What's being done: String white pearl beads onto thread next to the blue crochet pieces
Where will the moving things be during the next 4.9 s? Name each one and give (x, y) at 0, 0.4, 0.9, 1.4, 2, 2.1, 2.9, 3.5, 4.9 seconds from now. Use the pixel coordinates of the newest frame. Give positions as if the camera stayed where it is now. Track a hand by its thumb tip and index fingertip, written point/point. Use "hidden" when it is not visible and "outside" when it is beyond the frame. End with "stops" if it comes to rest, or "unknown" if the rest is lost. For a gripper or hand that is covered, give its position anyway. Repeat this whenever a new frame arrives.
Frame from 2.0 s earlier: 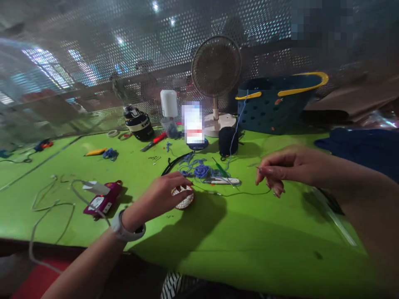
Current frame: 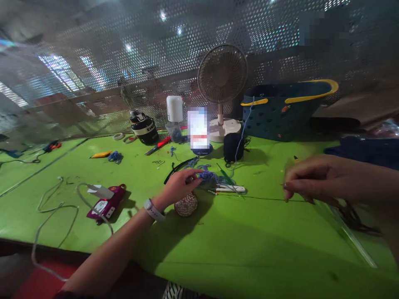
dark thread with needle and white pearl beads: (248, 197) (240, 199) (235, 199) (230, 198) (221, 194) (221, 194) (220, 193) (221, 191) (230, 199)
left hand: (202, 181)/(205, 173) (190, 191)/(193, 187) (187, 204)/(189, 208) (206, 184)/(202, 190) (215, 180)/(217, 188) (215, 180)/(218, 189) (214, 182)/(215, 186) (216, 184)/(217, 187) (231, 207)/(231, 205)
right hand: (285, 190)/(286, 202) (271, 193)/(271, 201) (259, 201)/(258, 206) (239, 183)/(229, 182) (219, 197)/(222, 204) (219, 197)/(222, 204) (220, 197)/(223, 202) (219, 193)/(221, 200) (227, 188)/(228, 192)

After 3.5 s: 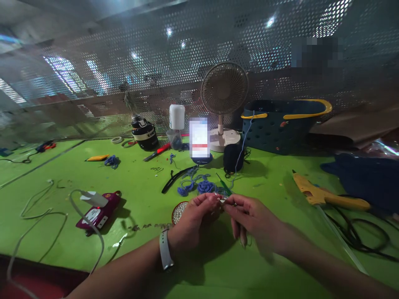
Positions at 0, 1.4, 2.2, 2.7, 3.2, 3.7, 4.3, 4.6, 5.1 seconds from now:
dark thread with needle and white pearl beads: (223, 203) (232, 213) (237, 209) (244, 215) (253, 218) stops
left hand: (217, 196)/(218, 200) (233, 222)/(232, 219) (226, 217)/(223, 218) (231, 231)/(227, 231) (217, 218)/(220, 209) (204, 203)/(203, 205) (211, 204)/(212, 194) (202, 202)/(202, 195) (198, 197)/(199, 197)
right hand: (220, 206)/(222, 214) (229, 202)/(230, 205) (243, 179)/(247, 184) (251, 175)/(252, 180) (265, 179)/(262, 183) (266, 181)/(262, 184) (257, 186)/(256, 189) stops

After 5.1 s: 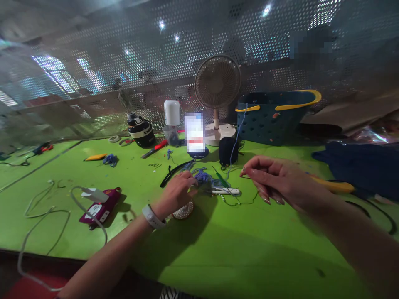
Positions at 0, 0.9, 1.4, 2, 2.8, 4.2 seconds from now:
dark thread with needle and white pearl beads: (241, 203) (242, 203) (243, 203) (231, 196) (226, 187) (238, 198)
left hand: (195, 189)/(196, 189) (198, 188)/(201, 186) (201, 190)/(201, 190) (205, 191)/(201, 188) (212, 184)/(213, 179) (200, 211)/(205, 211)
right hand: (243, 172)/(245, 177) (244, 172)/(245, 178) (247, 170)/(247, 175) (245, 159)/(230, 134) (225, 133)/(220, 122) (276, 148)/(270, 144)

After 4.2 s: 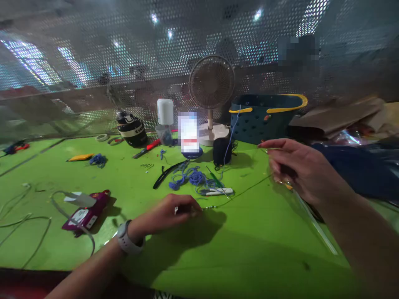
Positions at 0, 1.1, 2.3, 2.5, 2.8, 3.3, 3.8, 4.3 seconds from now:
dark thread with needle and white pearl beads: (232, 199) (217, 206) (218, 212) (219, 209) (214, 208) (218, 206) (220, 205) (214, 207)
left hand: (194, 212)/(200, 212) (210, 246)/(213, 210) (202, 258)/(218, 227) (210, 289)/(220, 227) (191, 273)/(197, 211) (179, 207)/(182, 206) (181, 202)/(178, 204) (198, 192)/(195, 190)
right hand: (268, 151)/(263, 147) (226, 212)/(220, 204) (231, 206)/(232, 207) (232, 202)/(231, 205) (232, 203)/(226, 206) (225, 254)/(206, 233) (219, 247)/(217, 251) (219, 216)/(220, 222)

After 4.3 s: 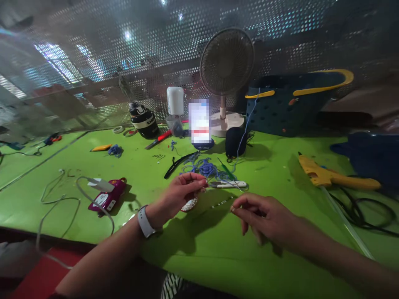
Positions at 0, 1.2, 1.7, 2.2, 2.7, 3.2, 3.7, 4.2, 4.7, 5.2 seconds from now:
dark thread with needle and white pearl beads: (226, 200) (231, 202) (230, 202) (231, 202) (231, 201) (233, 198) (235, 197) (238, 195) (229, 202) (230, 201)
left hand: (209, 183)/(205, 181) (223, 179)/(223, 176) stops
right hand: (231, 209)/(232, 215) (232, 205)/(232, 211) (230, 206)/(231, 211) (231, 206)/(231, 211) (231, 206)/(230, 211) (232, 202)/(233, 203) (240, 202)/(230, 179) (240, 195)/(237, 191) stops

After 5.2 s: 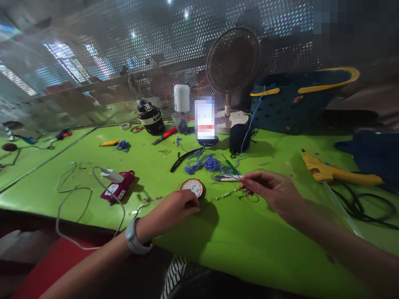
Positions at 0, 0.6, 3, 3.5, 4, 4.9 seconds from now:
dark thread with needle and white pearl beads: (233, 192) (235, 191) (259, 182) (266, 177) (266, 178) (255, 183)
left hand: (199, 209)/(199, 211) (198, 217)/(196, 208) (187, 183)/(184, 185) (222, 185)/(227, 184) (215, 179)/(212, 178) (224, 180)/(221, 183)
right hand: (244, 183)/(240, 181) (248, 176)/(247, 177) (329, 129)/(335, 130) (316, 132)/(320, 134) unknown

